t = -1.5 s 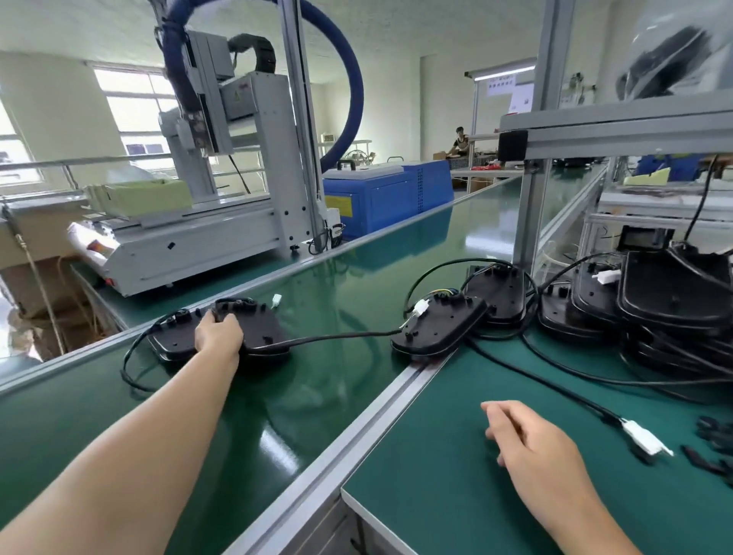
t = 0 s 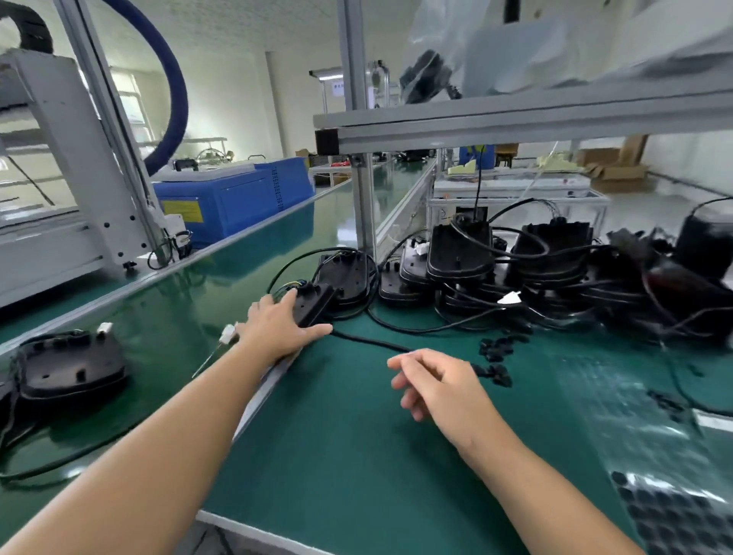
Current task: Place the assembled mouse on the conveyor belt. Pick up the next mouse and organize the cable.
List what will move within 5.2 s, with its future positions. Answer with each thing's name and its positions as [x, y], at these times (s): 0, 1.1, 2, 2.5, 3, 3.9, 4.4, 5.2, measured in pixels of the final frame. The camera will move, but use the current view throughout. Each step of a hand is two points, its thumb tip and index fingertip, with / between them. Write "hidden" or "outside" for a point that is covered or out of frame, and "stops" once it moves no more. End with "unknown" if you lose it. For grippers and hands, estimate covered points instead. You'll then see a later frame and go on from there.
black oval mouse housing with cable: [307, 306] [534, 452] [580, 471] [558, 474] [604, 465] [556, 497] [566, 505] [568, 514]
small black plastic cable clamp: hidden hidden hidden hidden hidden hidden [496, 370] [517, 417]
left hand: [329, 325]/[294, 294] [424, 340]/[404, 351] [512, 301]/[488, 343] [366, 224]/[379, 218] [313, 221]/[332, 223] [425, 329]/[415, 324] [485, 370]/[491, 370] [509, 402]/[539, 379]
right hand: [407, 356]/[387, 367] [557, 425]/[552, 394] [493, 249]/[482, 257] [473, 305]/[453, 322] [416, 414]/[439, 433] [538, 431]/[531, 399] [532, 422]/[528, 417] [523, 413]/[533, 419]

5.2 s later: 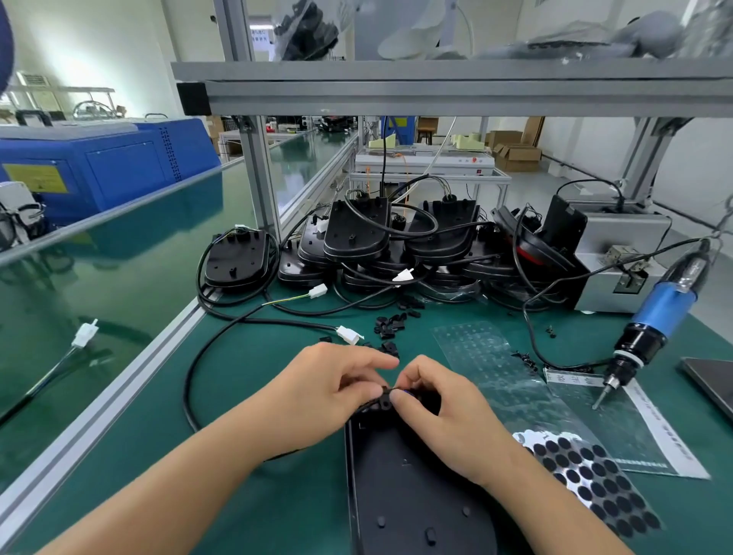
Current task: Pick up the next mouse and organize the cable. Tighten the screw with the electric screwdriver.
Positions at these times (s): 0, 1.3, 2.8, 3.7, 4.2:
blue and black electric screwdriver: [663, 311] [663, 311] [680, 283] [664, 295] [586, 294]
left hand: [377, 383]/[405, 358] [543, 381]/[488, 367] [519, 380]/[522, 370] [504, 357]/[514, 357] [529, 367]/[525, 364]
right hand: [391, 392]/[399, 397] [687, 327]/[678, 320] [701, 288]/[635, 264] [634, 274]/[614, 288] [621, 273]/[553, 270]

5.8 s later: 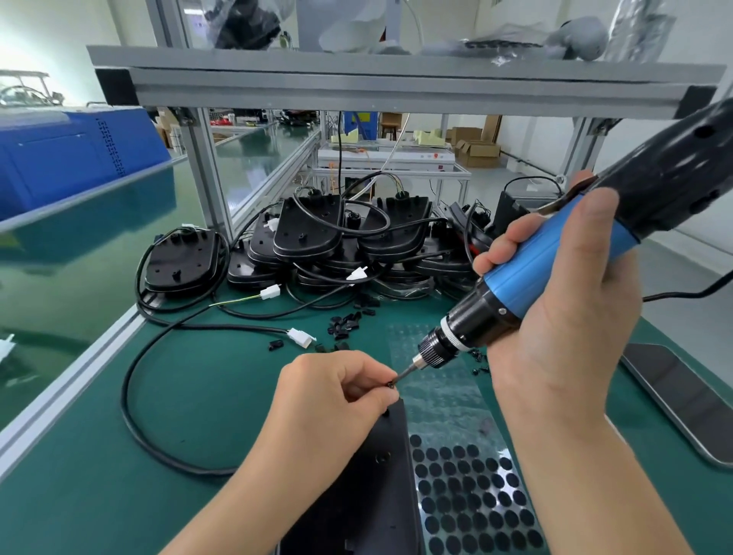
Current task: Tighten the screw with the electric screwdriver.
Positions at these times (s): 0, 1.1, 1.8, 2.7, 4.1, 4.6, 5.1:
black oval mouse housing with cable: [364, 486] [358, 495] [393, 483] [387, 483] [381, 478] [376, 475] [375, 479]
blue and black electric screwdriver: [555, 257] [442, 250] [397, 261] [361, 271] [328, 269] [335, 268] [351, 265]
small black plastic cable clamp: hidden [307, 426] [306, 417] [315, 414] stops
left hand: [394, 391]/[402, 384] [339, 410]/[334, 409] [338, 392]/[328, 412] [344, 390]/[327, 412] [340, 387]/[325, 414] stops
right hand: [583, 196]/[550, 208] [451, 193]/[426, 192] [398, 201]/[388, 201] [365, 220]/[348, 211] [302, 242]/[296, 214] [307, 256]/[307, 241] [314, 243]/[316, 222]

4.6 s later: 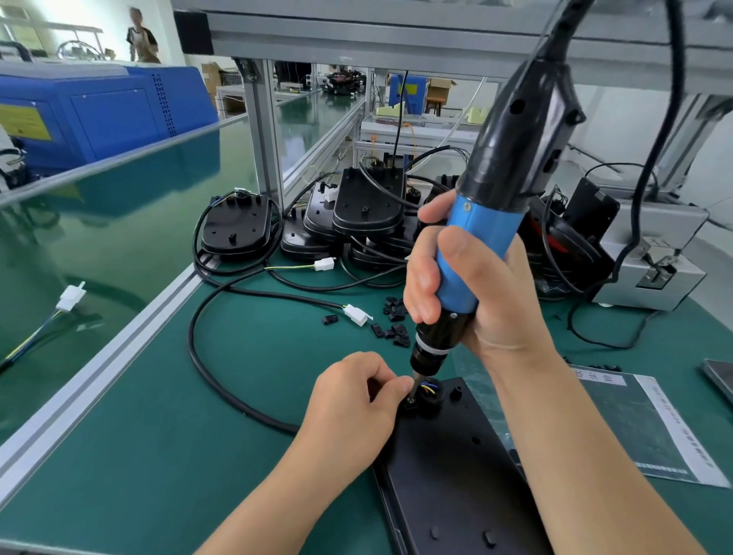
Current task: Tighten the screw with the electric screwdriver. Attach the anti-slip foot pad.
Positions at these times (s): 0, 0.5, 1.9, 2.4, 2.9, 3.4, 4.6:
black oval mouse housing with cable: [454, 471] [456, 476] [386, 432] stops
blue and black electric screwdriver: [476, 246] [481, 244] [685, 306] stops
clear sheet of black round foot pads: [493, 412] [493, 412] [493, 412] [500, 421] [499, 383] [472, 323] [488, 342]
small black plastic cable clamp: [410, 402] [411, 404] [350, 364] stops
left hand: [405, 371]/[391, 394] [405, 370]/[396, 394] [507, 385]/[498, 342] [471, 382]/[463, 346] [482, 365]/[493, 329] [429, 296]/[441, 275] [483, 327]/[493, 304]
right hand: [424, 229]/[412, 213] [433, 215]/[415, 192] [525, 480]/[495, 384] [486, 405]/[485, 374] [496, 354]/[488, 323] [534, 396]/[521, 374] [492, 336]/[485, 309]

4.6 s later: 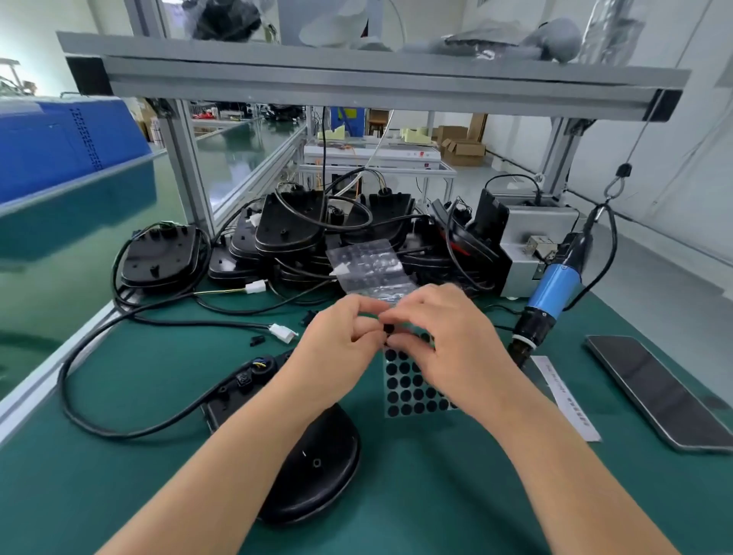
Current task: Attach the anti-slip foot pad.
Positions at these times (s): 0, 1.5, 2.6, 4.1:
clear sheet of black round foot pads: [401, 343] [421, 416] stops
left hand: [383, 330]/[390, 308] [403, 381]/[397, 389] [244, 339]/[255, 354] [95, 373]/[55, 371]
right hand: [389, 336]/[381, 313] [418, 337]/[415, 344] [303, 386]/[298, 390] [318, 361]/[323, 368]

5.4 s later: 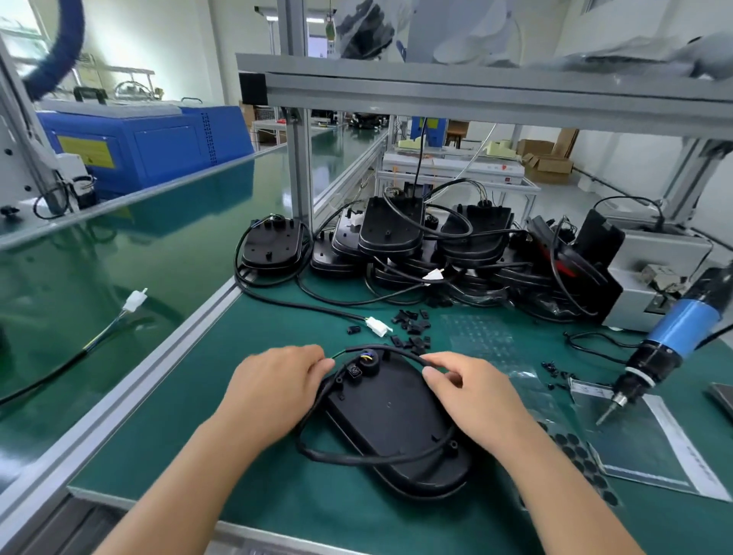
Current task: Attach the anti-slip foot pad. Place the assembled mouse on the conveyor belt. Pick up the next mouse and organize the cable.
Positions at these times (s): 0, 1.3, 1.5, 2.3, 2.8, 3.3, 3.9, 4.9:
black oval mouse housing with cable: [395, 421] [84, 284] outside outside stops
black oval mouse housing with cable: [274, 245] [274, 245] [274, 245] [274, 245] [274, 239] [266, 223] [339, 347] [424, 435]
left hand: [334, 351]/[309, 377] [75, 298]/[47, 289] [2, 263]/outside [142, 236]/[121, 235] [282, 237]/[252, 259] [251, 224]/[254, 232] [324, 354]/[318, 356] [317, 240]/[331, 264]
right hand: [425, 364]/[415, 353] [253, 333]/[248, 349] [257, 338]/[249, 349] [261, 340]/[251, 348] [314, 339]/[300, 337] [308, 322]/[298, 332] [405, 335]/[408, 312] [438, 373]/[423, 349]

